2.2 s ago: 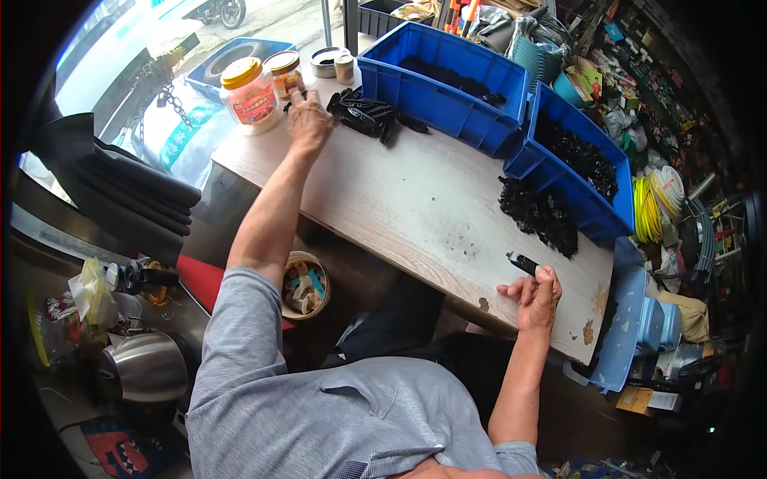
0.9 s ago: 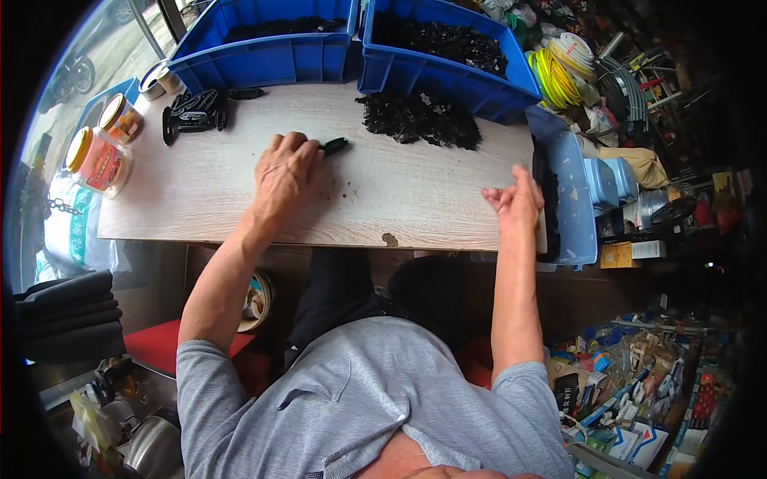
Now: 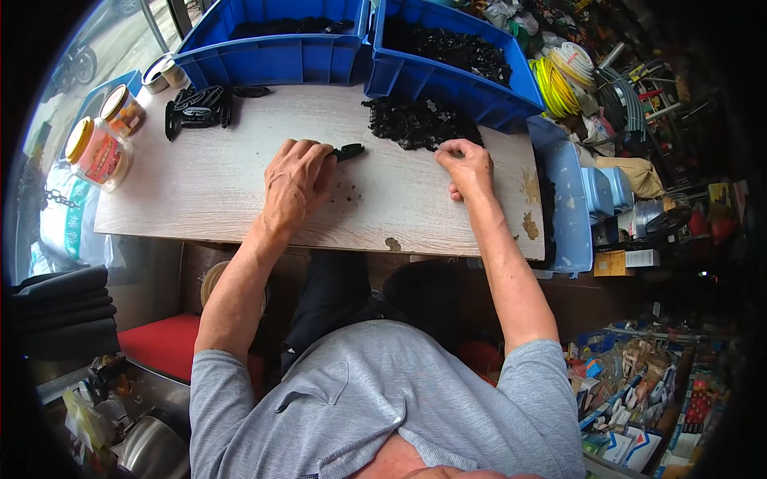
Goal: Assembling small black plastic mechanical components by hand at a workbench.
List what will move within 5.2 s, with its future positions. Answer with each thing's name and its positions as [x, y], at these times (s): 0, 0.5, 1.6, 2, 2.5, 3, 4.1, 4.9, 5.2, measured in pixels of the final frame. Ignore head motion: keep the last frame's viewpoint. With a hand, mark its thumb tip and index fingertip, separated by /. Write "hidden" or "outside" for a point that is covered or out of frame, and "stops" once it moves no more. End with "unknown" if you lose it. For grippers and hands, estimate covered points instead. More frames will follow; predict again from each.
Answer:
black oblong plastic housing: [345, 153] [345, 154] [345, 154] [377, 175] [402, 191] [397, 188] [517, 180] hidden hidden
small black plastic clip: hidden [439, 153] [409, 182] [419, 175] hidden hidden hidden hidden hidden
black oblong plastic housing: hidden hidden hidden hidden hidden hidden [245, 106] [292, 131] [292, 131]
left hand: [329, 159]/[329, 149] [353, 176]/[356, 163] [362, 164]/[356, 147] [376, 180]/[374, 163] [412, 190]/[413, 183] [405, 178]/[404, 183] [242, 127]/[246, 105] [291, 138]/[284, 122] [290, 133]/[281, 119]
right hand: [440, 152]/[441, 152] [442, 156]/[445, 160] [418, 183]/[418, 180] [432, 176]/[429, 174] [426, 184]/[427, 178] [424, 177]/[423, 187] [526, 176]/[514, 187] [471, 156]/[474, 152] [471, 159]/[474, 158]

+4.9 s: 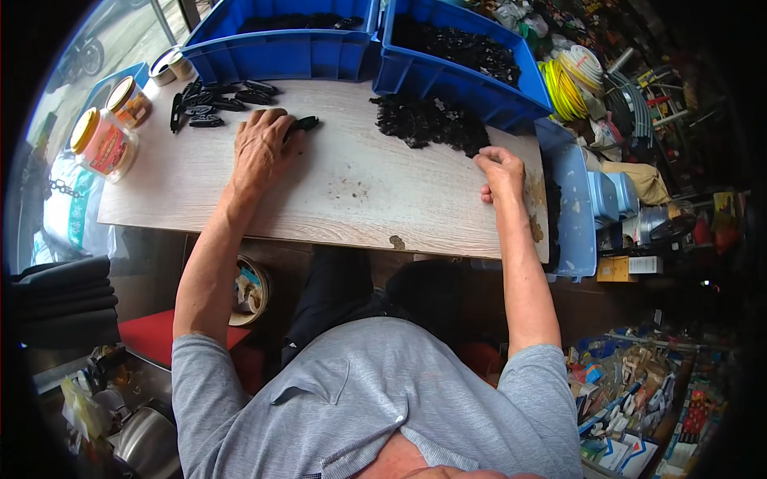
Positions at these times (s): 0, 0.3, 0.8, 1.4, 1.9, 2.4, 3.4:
black oblong plastic housing: [300, 126] [300, 125] [298, 129] [298, 129] [298, 129] [333, 153] [412, 196]
small black plastic clip: hidden [476, 156] [458, 171] [438, 178] [437, 185] [436, 182] hidden
left hand: [298, 133]/[292, 117] [297, 128]/[289, 114] [416, 185]/[424, 165] [427, 177]/[428, 180] [347, 140]/[334, 127] [345, 180]/[340, 164] [421, 200]/[420, 191]
right hand: [478, 156]/[481, 152] [478, 159]/[481, 159] [468, 175]/[465, 177] [451, 178]/[444, 179] [446, 184]/[445, 184] [448, 180]/[446, 183] [432, 193]/[434, 185]

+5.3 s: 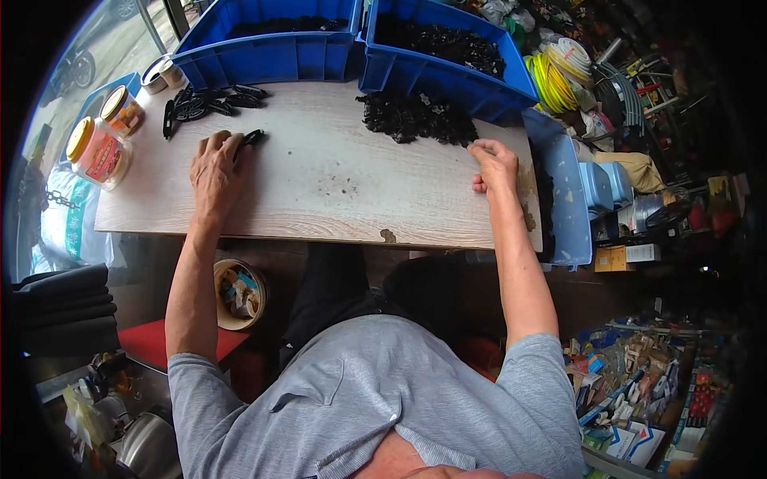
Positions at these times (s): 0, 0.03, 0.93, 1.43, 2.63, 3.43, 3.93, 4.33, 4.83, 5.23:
black oblong plastic housing: [249, 140] [253, 140] [271, 151] [271, 151] [277, 149] [388, 191] [399, 188] [399, 193] [437, 171] hidden
small black plastic clip: [469, 144] [468, 144] [413, 166] [406, 171] [397, 183] hidden hidden hidden hidden hidden
black oblong plastic housing: [244, 102] [244, 102] [244, 102] [244, 102] [244, 102] [244, 102] [244, 102] [244, 102] [249, 105] [287, 112]
left hand: [244, 149]/[238, 134] [247, 149]/[242, 134] [412, 173]/[412, 166] [400, 177]/[400, 165] [270, 167]/[263, 149] [396, 198]/[397, 186] [391, 182]/[392, 187] [391, 191]/[393, 190] [243, 112]/[249, 98] [270, 132]/[281, 111]
right hand: [472, 146]/[474, 145] [471, 146]/[474, 145] [420, 171]/[419, 173] [408, 175]/[410, 173] [411, 181]/[409, 184] [415, 183]/[413, 181] [410, 178]/[409, 179] [407, 184]/[412, 202] [464, 171]/[457, 195] [510, 165]/[506, 173]

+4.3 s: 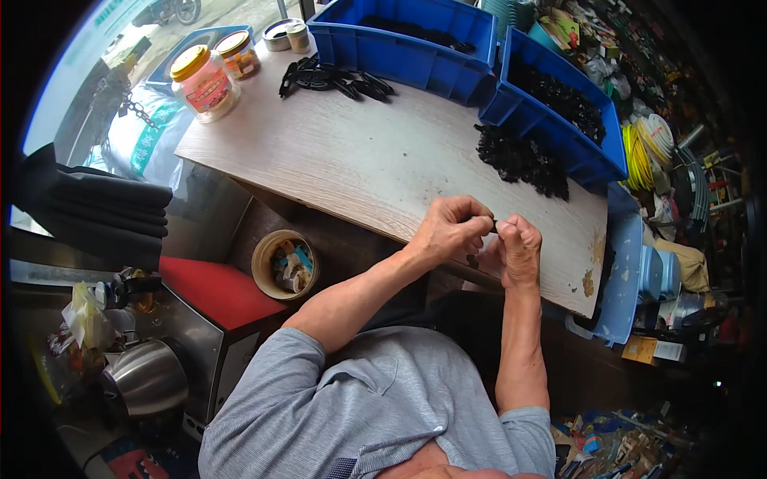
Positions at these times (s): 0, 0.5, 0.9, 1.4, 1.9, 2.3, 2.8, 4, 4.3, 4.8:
black oblong plastic housing: [494, 225] [529, 216] hidden hidden hidden hidden hidden hidden hidden hidden
black oblong plastic housing: [370, 91] [372, 97] [409, 116] [449, 166] [448, 166] [443, 167] [443, 167] [467, 182] [498, 222] [507, 226]
small black plastic clip: hidden hidden hidden hidden hidden [540, 209] [508, 218] [509, 215] [508, 221] hidden
black oblong plastic housing: [346, 89] [348, 96] [349, 101] [359, 110] stops
left hand: [488, 221]/[489, 221] [364, 100]/[372, 89] [386, 128]/[403, 113] [425, 179]/[441, 170] [430, 173]/[442, 159] [475, 214]/[483, 201] [504, 213]/[505, 211] [450, 188]/[454, 170] [500, 233]/[504, 222] [502, 216]/[500, 221]
right hand: [502, 220]/[501, 237] [551, 223]/[539, 243] [587, 230]/[581, 236] [548, 188]/[548, 198] [548, 191]/[546, 198] [548, 209]/[541, 216] [517, 214]/[506, 224] [521, 220]/[518, 218] stops

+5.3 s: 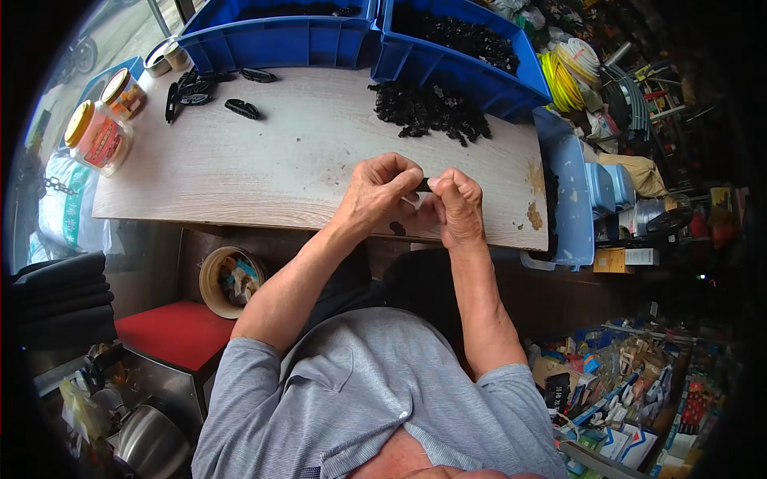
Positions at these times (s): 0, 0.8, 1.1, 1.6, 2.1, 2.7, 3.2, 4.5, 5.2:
black oblong plastic housing: [243, 109] [243, 109] [243, 109] [243, 109] [251, 112] [279, 158] [403, 186] [437, 181] hidden
small black plastic clip: hidden [414, 154] [430, 176] [428, 175] [431, 175] [432, 173] [432, 174] hidden hidden
left hand: [416, 171]/[415, 177] [405, 150]/[406, 152] [425, 172]/[428, 173] [422, 173]/[422, 173] [243, 105]/[238, 99] [269, 167]/[265, 153] [404, 195]/[403, 180] [422, 165]/[420, 160] [416, 154]/[417, 152]
right hand: [436, 176]/[442, 197] [465, 162]/[458, 161] [436, 166]/[434, 164] [433, 171]/[432, 167] [443, 170]/[441, 172] [445, 168]/[443, 171] [448, 172]/[443, 172] [454, 179]/[454, 196] [486, 173]/[482, 171]

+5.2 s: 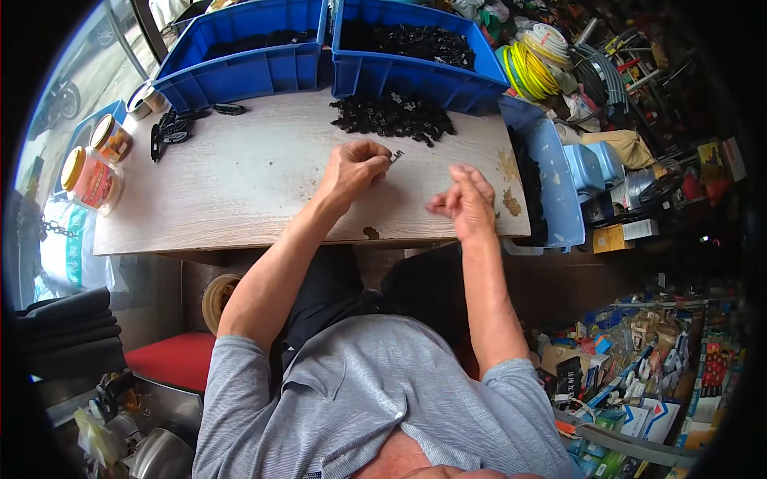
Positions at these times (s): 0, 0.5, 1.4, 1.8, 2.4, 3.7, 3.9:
black oblong plastic housing: [229, 109] [229, 109] [234, 105] [267, 126] [394, 185] [399, 187] [400, 186]
small black plastic clip: [395, 156] [407, 174] [411, 182] [413, 179] [403, 179] hidden hidden
left hand: [384, 160]/[385, 158] [401, 183]/[400, 181] [229, 116]/[232, 100] [256, 136]/[253, 123] [397, 194]/[398, 180] [191, 114]/[170, 104] [184, 120]/[170, 113]
right hand: [455, 168]/[452, 167] [419, 171]/[416, 173] [421, 174]/[420, 178] [422, 173]/[422, 176] [415, 177]/[414, 173] [418, 178]/[427, 197] [420, 176]/[428, 196]

